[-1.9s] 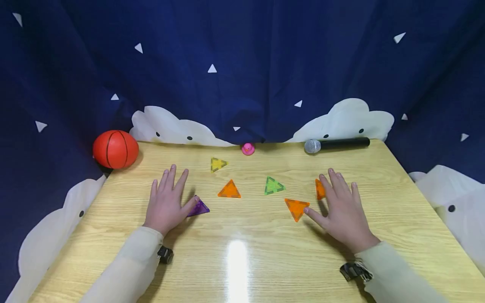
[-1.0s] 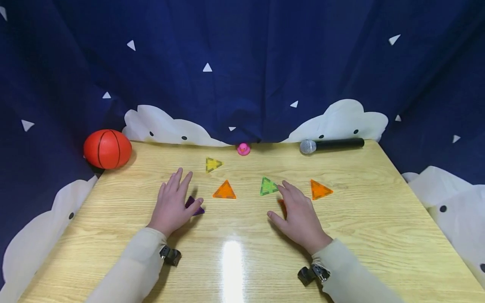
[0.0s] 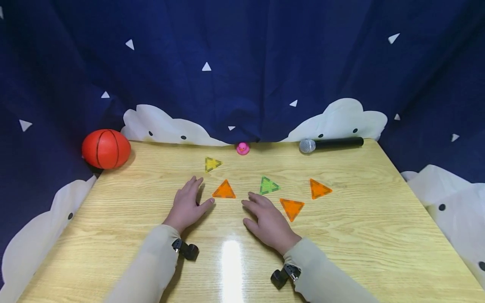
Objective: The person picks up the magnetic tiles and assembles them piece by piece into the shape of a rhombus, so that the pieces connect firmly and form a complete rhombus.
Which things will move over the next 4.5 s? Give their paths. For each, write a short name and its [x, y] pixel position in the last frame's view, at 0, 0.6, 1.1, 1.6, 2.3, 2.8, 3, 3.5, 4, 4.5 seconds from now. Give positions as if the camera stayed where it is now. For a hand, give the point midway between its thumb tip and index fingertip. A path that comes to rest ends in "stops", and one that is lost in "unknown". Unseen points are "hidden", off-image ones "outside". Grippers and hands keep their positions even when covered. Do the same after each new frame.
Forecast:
orange triangular magnetic tile: [224, 191] [224, 191] [224, 191] [224, 191] [224, 191] [224, 191] [222, 191] [219, 196] stops
left hand: [210, 189] [210, 199] [203, 205] [197, 205] [197, 207] [205, 211] [205, 211] [205, 210] [199, 211] [200, 212]
right hand: [245, 210] [246, 216] [244, 213] [242, 205] [234, 192] [230, 192] [226, 192] [222, 195] [217, 195] [215, 195]

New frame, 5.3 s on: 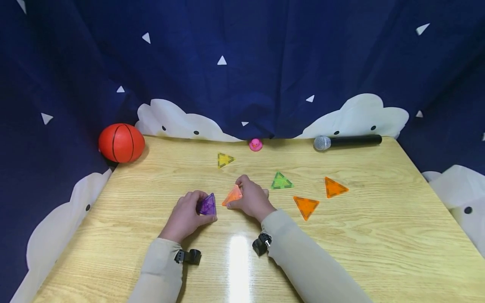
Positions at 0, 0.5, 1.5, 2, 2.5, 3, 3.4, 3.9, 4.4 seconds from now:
purple triangular magnetic tile: [209, 206] [212, 208] [213, 208] [215, 208] [227, 213] [231, 215] [234, 213] [250, 217] [261, 226]
orange triangular magnetic tile: [233, 195] [240, 199] [260, 221] [268, 233] [275, 235] stops
left hand: [213, 207] [215, 207] [215, 208] [217, 209] [230, 213] [235, 213] [235, 214] [248, 223] [259, 233]
right hand: [233, 195] [241, 196] [262, 218] [269, 227] [274, 230] stops

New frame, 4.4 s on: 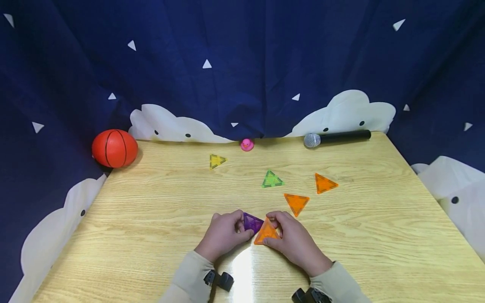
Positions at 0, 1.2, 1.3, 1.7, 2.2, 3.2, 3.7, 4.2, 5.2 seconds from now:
purple triangular magnetic tile: [252, 224] [253, 224] [252, 224] [251, 222] [254, 225] [254, 221] [247, 210] [258, 220] [260, 225]
left hand: [250, 231] [255, 231] [255, 231] [254, 228] [256, 229] [251, 227] [245, 217] [253, 226] [259, 226]

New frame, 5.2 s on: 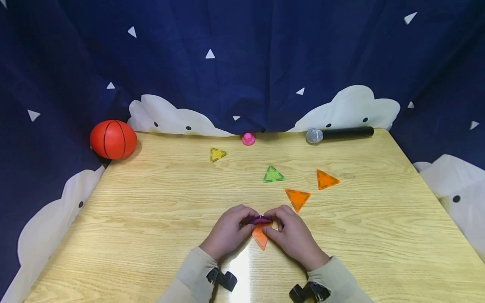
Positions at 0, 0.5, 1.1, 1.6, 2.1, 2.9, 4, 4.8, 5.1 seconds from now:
yellow triangular magnetic tile: [217, 154] [217, 154] [217, 154] [217, 154] [218, 158] [214, 171] [220, 188] [214, 195] [214, 192]
left hand: [259, 222] [249, 212] [215, 182] [219, 164] [221, 163] [221, 169] [223, 185] stops
right hand: [266, 223] [271, 227] stops

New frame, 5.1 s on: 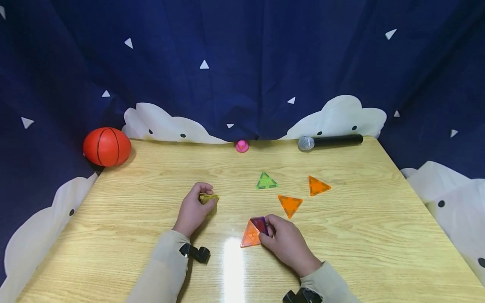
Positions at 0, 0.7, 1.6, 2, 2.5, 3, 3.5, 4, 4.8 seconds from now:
purple triangular magnetic tile: [261, 224] [261, 224] [261, 224] [261, 224] [259, 225] [259, 230] [260, 230] [252, 222] [210, 194]
orange triangular magnetic tile: [251, 237] [250, 236] [252, 235] [252, 234] [252, 234] [254, 236] [254, 236] [251, 231] [210, 202]
yellow triangular magnetic tile: [208, 198] [236, 213] [241, 225] [242, 227] [243, 227] [246, 228] [247, 228] [239, 221] [199, 198]
left hand: [216, 194] [243, 213] [255, 226] [256, 227] [257, 226] [258, 227] [259, 229] [250, 221] [208, 197]

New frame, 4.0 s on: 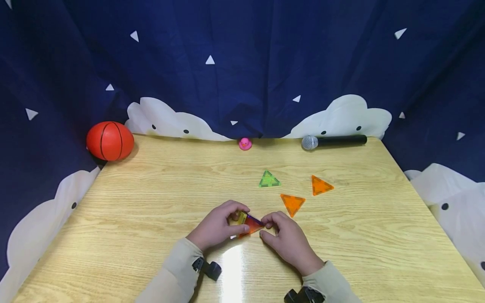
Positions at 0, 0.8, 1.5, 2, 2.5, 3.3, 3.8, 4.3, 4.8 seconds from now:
purple triangular magnetic tile: [254, 221] [212, 191] [196, 186] stops
orange triangular magnetic tile: [253, 229] [212, 199] [198, 196] stops
yellow triangular magnetic tile: [241, 219] [202, 195] [186, 191] stops
left hand: [252, 219] [210, 194] [194, 185] [226, 198] [243, 195] [251, 164] [261, 161] [281, 169] [283, 185]
right hand: [263, 228] [263, 229] [264, 229] [290, 210] [326, 200] [321, 199] [315, 183] [303, 181] [311, 186]

